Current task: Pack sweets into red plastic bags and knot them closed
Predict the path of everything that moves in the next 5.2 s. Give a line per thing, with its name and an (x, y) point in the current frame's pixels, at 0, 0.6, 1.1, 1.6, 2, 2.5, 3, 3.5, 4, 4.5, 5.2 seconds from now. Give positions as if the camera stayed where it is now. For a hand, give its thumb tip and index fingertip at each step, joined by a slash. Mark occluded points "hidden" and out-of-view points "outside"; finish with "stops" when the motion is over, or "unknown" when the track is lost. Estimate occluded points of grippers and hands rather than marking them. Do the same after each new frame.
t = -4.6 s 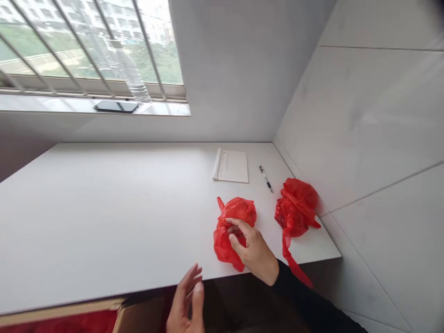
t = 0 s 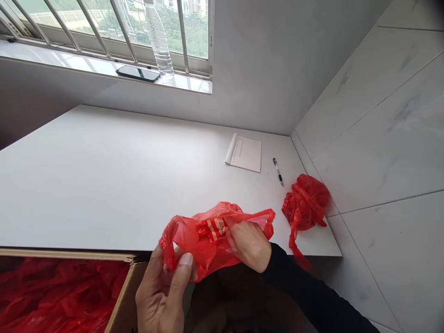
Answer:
red plastic bag of sweets: (208, 240) (215, 235) (213, 236) (214, 240) (217, 251) (254, 301) (235, 282) (234, 262) (224, 258) (218, 223) (228, 213)
left hand: (189, 252)/(169, 226) (199, 253)/(191, 231) (194, 255)/(169, 230) (184, 267)/(166, 243) (185, 278)/(153, 253) (237, 296)/(214, 242) (242, 245)/(256, 255) (241, 209)/(255, 220) (234, 201)/(253, 214) (224, 199)/(224, 188) (230, 195)/(215, 218)
right hand: (229, 233)/(225, 229) (239, 226)/(235, 229) (277, 220)/(268, 197) (292, 216)/(288, 208) (309, 220)/(306, 208) (295, 296)/(291, 312) (267, 244)/(258, 237) (268, 242)/(264, 242) (266, 220)/(264, 204) (224, 224)/(233, 179) (231, 205)/(236, 172)

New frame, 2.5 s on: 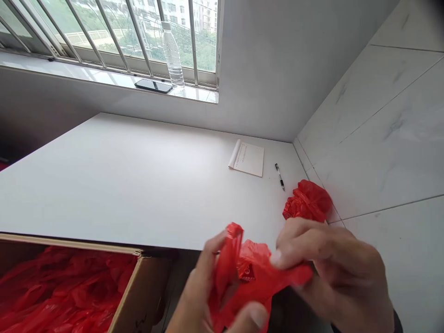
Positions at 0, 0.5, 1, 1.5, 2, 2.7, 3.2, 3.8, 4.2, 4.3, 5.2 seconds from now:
red plastic bag of sweets: (248, 276) (233, 258) (233, 246) (225, 247) (220, 217) (230, 208) (230, 220) (224, 226) (221, 227) (237, 228) (225, 252)
left hand: (235, 274)/(217, 232) (239, 229)/(252, 240) (240, 201)/(253, 214) (235, 195)/(252, 208) (226, 195)/(226, 187) (232, 192)/(218, 212) (245, 213)/(228, 196) (225, 199)/(223, 199) (241, 226)/(226, 216) (242, 240)/(229, 229) (229, 259)/(230, 253)
right hand: (281, 270)/(274, 274) (261, 231)/(253, 222) (262, 230)/(258, 228) (263, 214)/(262, 200) (226, 218)/(235, 179) (233, 202)/(238, 172) (231, 214)/(227, 192) (238, 208)/(236, 203) (235, 233)/(231, 216) (239, 228)/(231, 201) (240, 219)/(238, 214)

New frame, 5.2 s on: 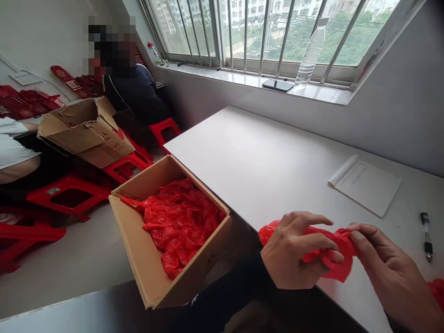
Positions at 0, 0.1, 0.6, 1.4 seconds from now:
red plastic bag of sweets: (323, 252) (325, 248) (316, 234) (303, 230)
left hand: (341, 261)/(338, 257) (320, 251)/(322, 252) (308, 237)/(306, 207) (299, 232)/(308, 213)
right hand: (355, 233)/(346, 227) (360, 227)/(355, 226) (351, 225)/(353, 218) (317, 228)/(314, 225)

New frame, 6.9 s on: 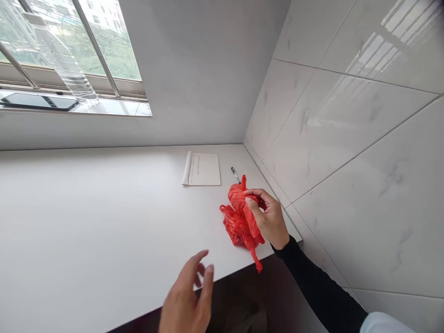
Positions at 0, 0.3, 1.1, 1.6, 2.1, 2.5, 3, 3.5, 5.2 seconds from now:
red plastic bag of sweets: (234, 227) (234, 227) (234, 227) (234, 227) (227, 210) (238, 214) stops
red plastic bag of sweets with long trailing handle: (246, 206) (200, 228) (265, 205) (173, 265) (174, 266) (176, 267) (176, 273) (174, 275) (165, 292)
right hand: (249, 198)/(244, 196) (203, 251)/(193, 245) (271, 208)/(267, 195) (193, 262)/(170, 247) (226, 220)/(219, 214) (184, 257)/(181, 257) (192, 248)/(187, 247) (187, 259)/(181, 250) unknown

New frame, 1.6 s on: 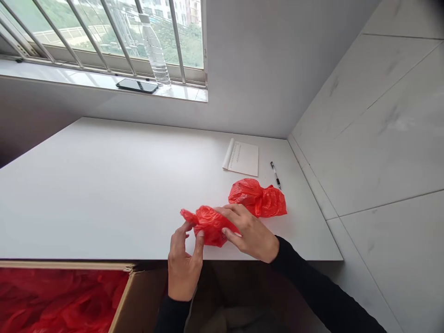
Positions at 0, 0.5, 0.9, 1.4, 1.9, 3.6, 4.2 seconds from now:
red plastic bag of sweets: (257, 199) (264, 197) (275, 203) stops
red plastic bag of sweets with long trailing handle: (212, 226) (211, 227) (213, 229) (214, 233) (213, 233) (211, 241) (207, 240)
left hand: (201, 233)/(195, 222) (206, 240)/(200, 229) (205, 239)/(205, 238) (207, 237)/(207, 233) (202, 238)/(202, 229) (169, 250)/(181, 243) (160, 250)/(167, 256)
right hand: (229, 229)/(213, 211) (259, 206)/(252, 199) (221, 223)/(218, 222) (229, 219)/(225, 216) (224, 225)/(220, 217) unknown

